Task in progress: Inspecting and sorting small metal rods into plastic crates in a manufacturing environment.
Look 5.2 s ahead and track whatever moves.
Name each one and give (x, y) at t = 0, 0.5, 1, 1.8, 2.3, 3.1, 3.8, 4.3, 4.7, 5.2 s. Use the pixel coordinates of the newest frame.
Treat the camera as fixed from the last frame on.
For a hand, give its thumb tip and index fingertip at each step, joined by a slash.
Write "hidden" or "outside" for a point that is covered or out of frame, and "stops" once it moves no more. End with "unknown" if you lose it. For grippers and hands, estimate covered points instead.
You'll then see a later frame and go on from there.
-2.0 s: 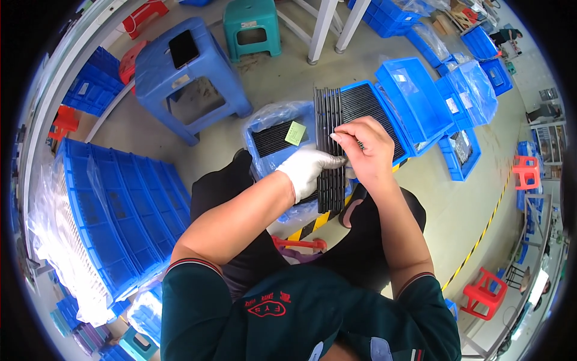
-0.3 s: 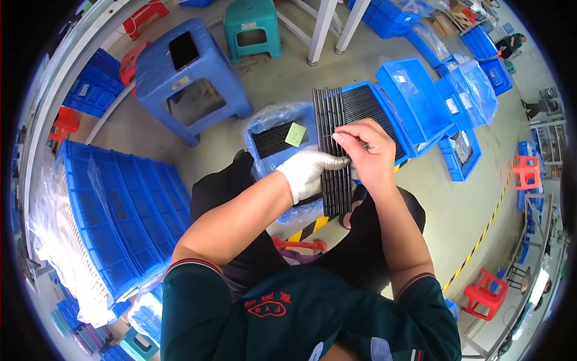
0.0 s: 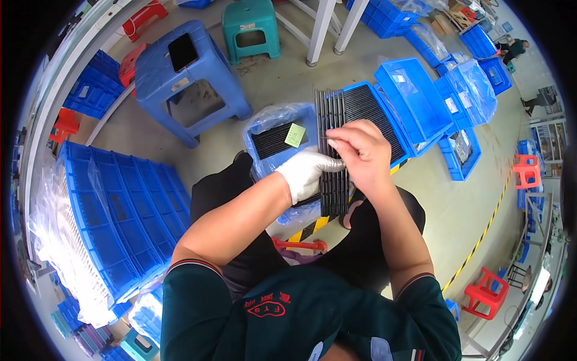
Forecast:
bundle of dark metal rods: (333, 153) (314, 133) (306, 128) (307, 129) (310, 131) stops
small brass-handled pin gauge: (332, 138) (349, 131) (337, 134) (332, 139) (337, 138) (324, 146) (329, 140) (324, 144) (329, 142) (321, 147)
left hand: (344, 160)/(351, 152) (324, 122)/(334, 122) (316, 116)/(326, 115) (319, 121)/(327, 118) stops
right hand: (334, 141)/(334, 133) (348, 134)/(353, 129) (340, 135)/(343, 130) (332, 142)/(338, 136) (338, 140)/(341, 134) (327, 150)/(327, 141) (332, 142)/(335, 136) (329, 147)/(330, 143) (333, 144)/(334, 139) (326, 147)/(327, 141)

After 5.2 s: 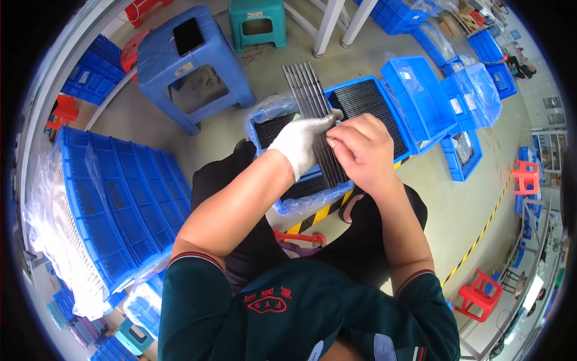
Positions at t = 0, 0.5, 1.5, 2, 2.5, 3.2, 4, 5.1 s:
bundle of dark metal rods: (318, 124) (319, 120) (317, 121) (317, 122) (319, 122) (321, 123) (316, 151) (379, 140)
small brass-handled pin gauge: (331, 138) (339, 133) (326, 141) (339, 135) (335, 132) (329, 137) hidden (452, 176)
left hand: (329, 115)/(336, 112) (330, 111)/(341, 109) (329, 113)/(338, 111) (329, 111)/(339, 110) (330, 112)/(339, 110) (331, 113)/(343, 112) (323, 168)/(325, 171) (380, 139)/(376, 136)
right hand: (335, 138)/(337, 132) (340, 133)/(342, 129) (332, 143)/(333, 138) (338, 138)/(339, 131) (335, 136)/(336, 129) (335, 142)/(336, 135) (368, 193)/(378, 189) (458, 204)/(462, 185)

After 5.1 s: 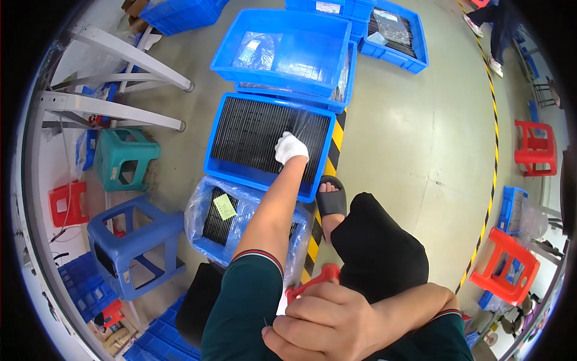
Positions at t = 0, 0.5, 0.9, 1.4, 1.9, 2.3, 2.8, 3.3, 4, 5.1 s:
small brass-handled pin gauge: (268, 329) (273, 330) (268, 329) (326, 266) (251, 266) (235, 271) (241, 269) (239, 277) (246, 278) (211, 280)
bundle of dark metal rods: (287, 236) (287, 236) (287, 236) (287, 236) (287, 236) (283, 237) (285, 237) (283, 235) (278, 237) (228, 255)
left hand: (293, 140)/(288, 139) (283, 139)/(281, 136) (286, 140)/(284, 138) (296, 220)/(296, 215) (271, 245)/(270, 240) (277, 252)/(266, 244) (274, 245)/(270, 239) (282, 248)/(269, 239) (272, 238)/(270, 237) (224, 268)/(229, 241)
right hand: (305, 359)/(286, 345) outside/(291, 349) outside/(285, 348) (336, 283)/(337, 260) (257, 275)/(250, 259) (241, 275)/(233, 269) (246, 272)/(238, 267) (246, 280)/(234, 275) (254, 280)/(238, 272) (218, 280)/(213, 281)

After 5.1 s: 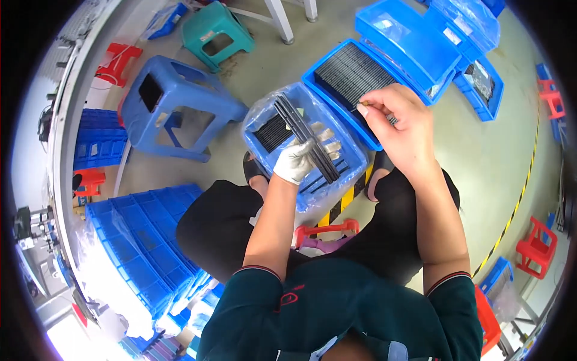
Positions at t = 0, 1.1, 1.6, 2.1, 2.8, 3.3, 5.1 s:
small brass-handled pin gauge: (362, 104) (295, 164) (330, 77) (328, 80) (290, 124) (292, 124) (305, 115)
bundle of dark metal rods: (307, 139) (321, 253) (290, 189) (270, 180) (285, 196) stops
left hand: (308, 141)/(322, 125) (331, 207)/(356, 199) (311, 163)/(331, 143) (303, 163)/(325, 138) (318, 193)/(344, 167) (318, 193)/(343, 169) (316, 188)/(340, 164)
right hand: (367, 108)/(369, 103) (300, 169)/(295, 167) (336, 74)/(329, 69) (327, 81)/(321, 75) (292, 130)/(290, 114) (295, 131)/(290, 115) (300, 124)/(302, 110)

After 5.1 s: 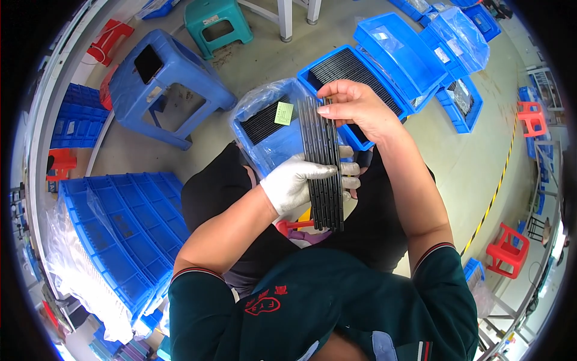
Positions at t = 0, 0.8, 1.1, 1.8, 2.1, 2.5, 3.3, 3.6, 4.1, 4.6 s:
small brass-handled pin gauge: (323, 101) (347, 89) (340, 79) (335, 85) (348, 81) (355, 66) (315, 114) (306, 126) (310, 114) (299, 126)
bundle of dark metal rods: (323, 163) (280, 114) (268, 101) (275, 103) (267, 99) (278, 117) (300, 140) stops
left hand: (334, 167)/(349, 151) (271, 91)/(289, 79) (253, 82)/(266, 69) (269, 87)/(273, 72) (259, 83)/(267, 70) (279, 103)/(289, 87) (314, 138)/(324, 124) (313, 142)/(319, 129) (314, 137)/(322, 126) (314, 141)/(318, 129)
right hand: (320, 108)/(318, 97) (361, 68)/(345, 71) (364, 71)/(336, 73) (358, 76)/(331, 77) (378, 70)/(344, 66) (375, 72)/(356, 59) (316, 117)/(315, 111) (312, 125)/(313, 120) (314, 117)/(312, 109) (304, 127)/(304, 120)

